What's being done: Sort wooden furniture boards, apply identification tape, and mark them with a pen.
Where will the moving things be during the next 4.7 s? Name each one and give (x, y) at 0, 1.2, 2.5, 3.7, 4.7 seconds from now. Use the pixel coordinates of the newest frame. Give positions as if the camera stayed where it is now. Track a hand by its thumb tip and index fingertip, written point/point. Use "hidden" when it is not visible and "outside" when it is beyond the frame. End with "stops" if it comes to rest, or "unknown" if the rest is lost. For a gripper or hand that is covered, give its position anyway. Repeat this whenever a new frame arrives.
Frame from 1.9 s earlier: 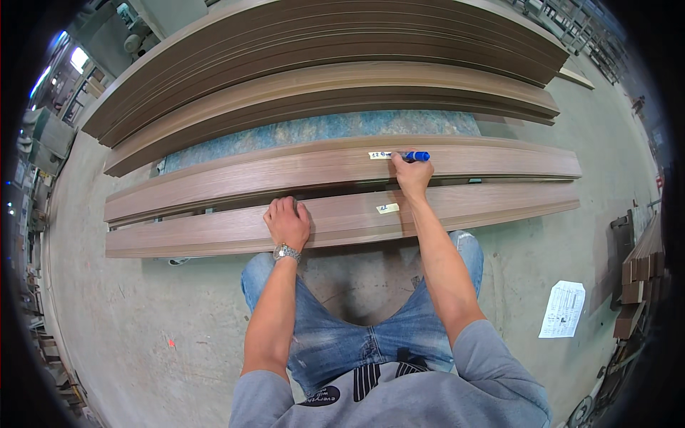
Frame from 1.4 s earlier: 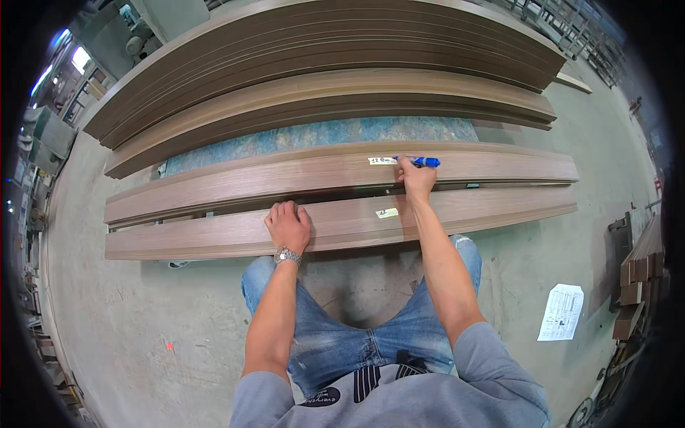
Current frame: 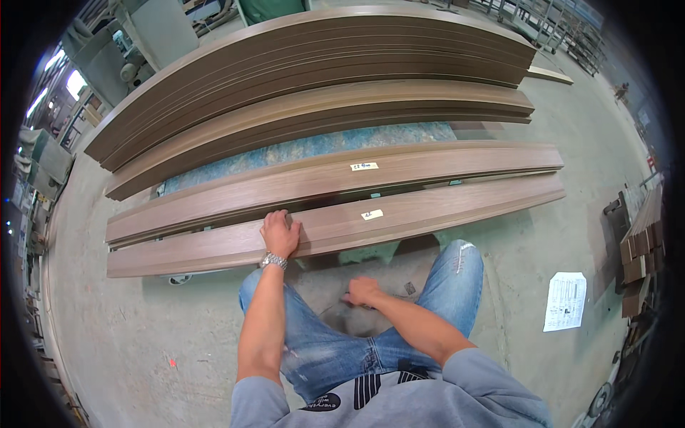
wooden board with long tape label: (337, 174) (387, 177) (637, 198) hidden hidden
left hand: (296, 220)/(286, 210) (288, 217)/(296, 168) (457, 299)/(365, 298) (654, 226)/(641, 225) (663, 218)/(660, 213)
right hand: (349, 299)/(354, 290) (408, 209)/(406, 218) (631, 236)/(601, 235) (646, 263)/(639, 259) (660, 267)/(654, 274)

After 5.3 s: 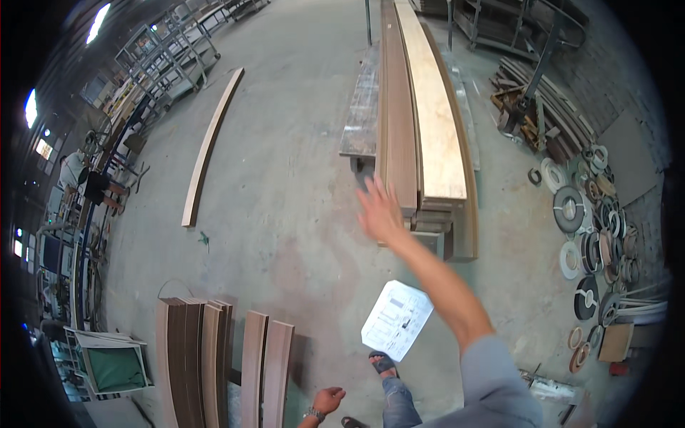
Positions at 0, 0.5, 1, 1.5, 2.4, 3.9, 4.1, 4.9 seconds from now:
wooden boards with short tape label and pale back: (275, 380) (275, 380) (275, 380) (275, 380) (307, 417) (284, 419) (299, 294) (372, 87)
left hand: (345, 391)/(340, 389) (307, 427)/(308, 425) outside outside outside unknown
right hand: (360, 215)/(361, 193) (394, 187)/(396, 176) (341, 383)/(341, 374) (290, 384)/(297, 384) (305, 374)/(313, 377) (325, 315)/(295, 324) (293, 283)/(276, 294) (369, 92)/(347, 93)

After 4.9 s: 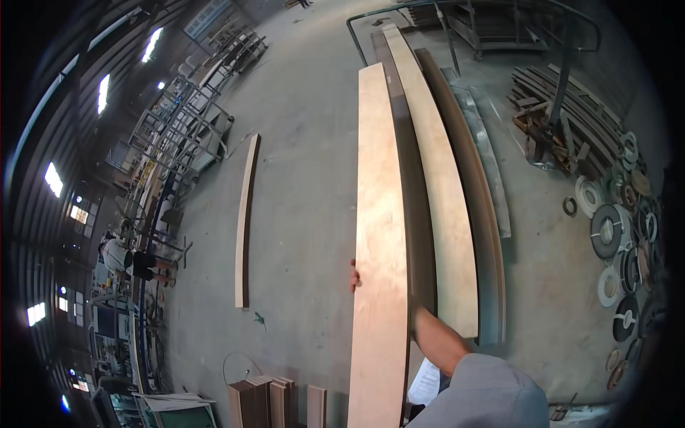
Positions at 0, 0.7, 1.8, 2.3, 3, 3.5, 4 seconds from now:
wooden boards with short tape label and pale back: (381, 246) (396, 186) (407, 201) (405, 194) (407, 231) stops
left hand: outside (366, 373)/(352, 387) (391, 281)/(388, 277) (414, 292)/(412, 304) outside outside outside
right hand: (379, 253)/(356, 262) (397, 300)/(386, 307) (505, 270)/(513, 260) (471, 298)/(473, 294) (392, 367)/(394, 357) outside outside

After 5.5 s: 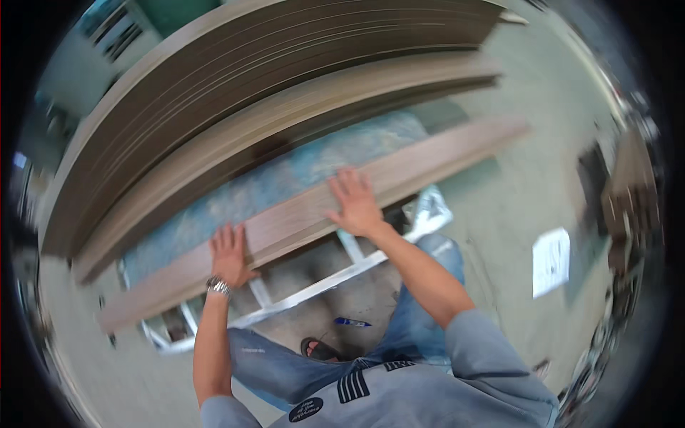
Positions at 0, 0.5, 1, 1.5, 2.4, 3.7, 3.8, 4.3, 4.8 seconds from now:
long brown wooden board: (294, 219) (293, 211) (310, 258) (318, 259) stops
long brown wooden board: (252, 123) (252, 123) (252, 123) (257, 127) (294, 158) (305, 185) (303, 188) (308, 180) (307, 183)
left hand: (256, 277)/(239, 225) (249, 272)/(238, 220) (274, 307)/(260, 259) (258, 159)/(245, 118) (275, 192)/(273, 143) (299, 207)/(276, 173) (300, 202)/(277, 171) (306, 196)/(278, 180) (302, 198)/(274, 183)
right hand: (327, 216)/(331, 178) (345, 225)/(322, 185) (368, 258)/(345, 224) (335, 231)/(344, 203) (335, 233)/(346, 201) (337, 228)/(348, 199) (336, 228)/(347, 200) (337, 224)/(351, 198) (338, 222)/(350, 199)

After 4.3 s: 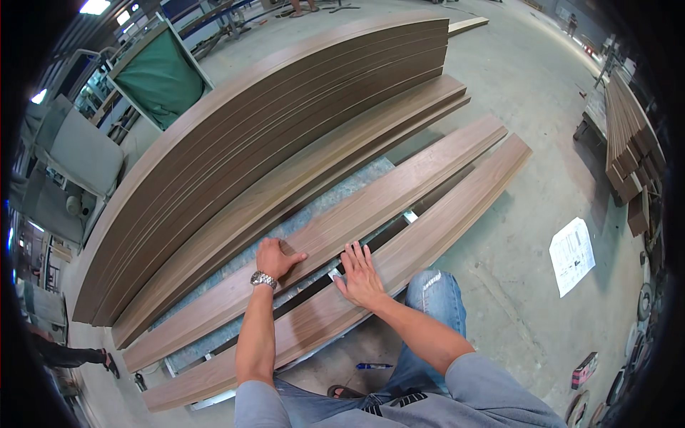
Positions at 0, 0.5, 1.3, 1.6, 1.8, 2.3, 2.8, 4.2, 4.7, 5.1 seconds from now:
long brown wooden board: (312, 241) (314, 244) (323, 235) (325, 248) (321, 255) (302, 272) (286, 287) hidden hidden hidden
left hand: (306, 257)/(279, 247) (302, 259)/(277, 251) (299, 269)/(275, 251) (297, 279)/(276, 263) (302, 287)/(280, 279) (294, 287)/(271, 287) (252, 327)/(234, 325) unknown

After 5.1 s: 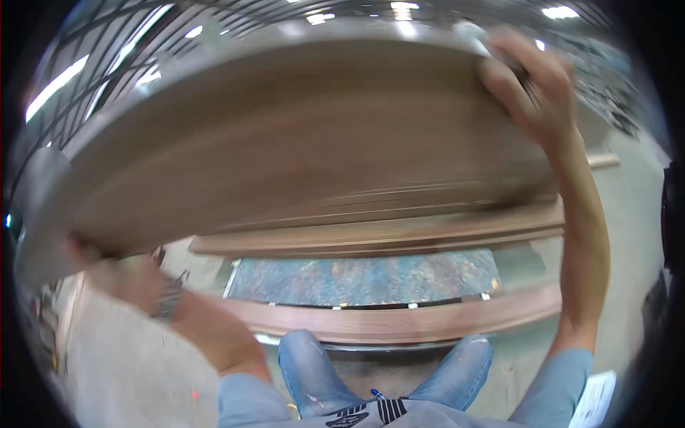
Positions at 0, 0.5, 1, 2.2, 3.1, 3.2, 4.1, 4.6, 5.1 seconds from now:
long brown wooden board: (300, 134) (319, 273) (360, 295) (380, 292) (384, 287) (377, 287) (392, 285) stops
left hand: (95, 231)/(69, 224) (263, 273)/(270, 272) (315, 287)/(321, 295) (343, 310)/(330, 288) (344, 301)/(331, 282) (340, 300)/(326, 282) (402, 310)/(395, 312) (399, 310)/(395, 311) (257, 335)/(263, 339)
right hand: (483, 66)/(490, 44) (431, 248)/(447, 246) (435, 275)/(452, 276) (423, 304)/(430, 277) (413, 384)/(396, 363) (559, 398)/(551, 386) (496, 370)/(499, 366) (494, 369)/(497, 364) (512, 370)/(504, 376)

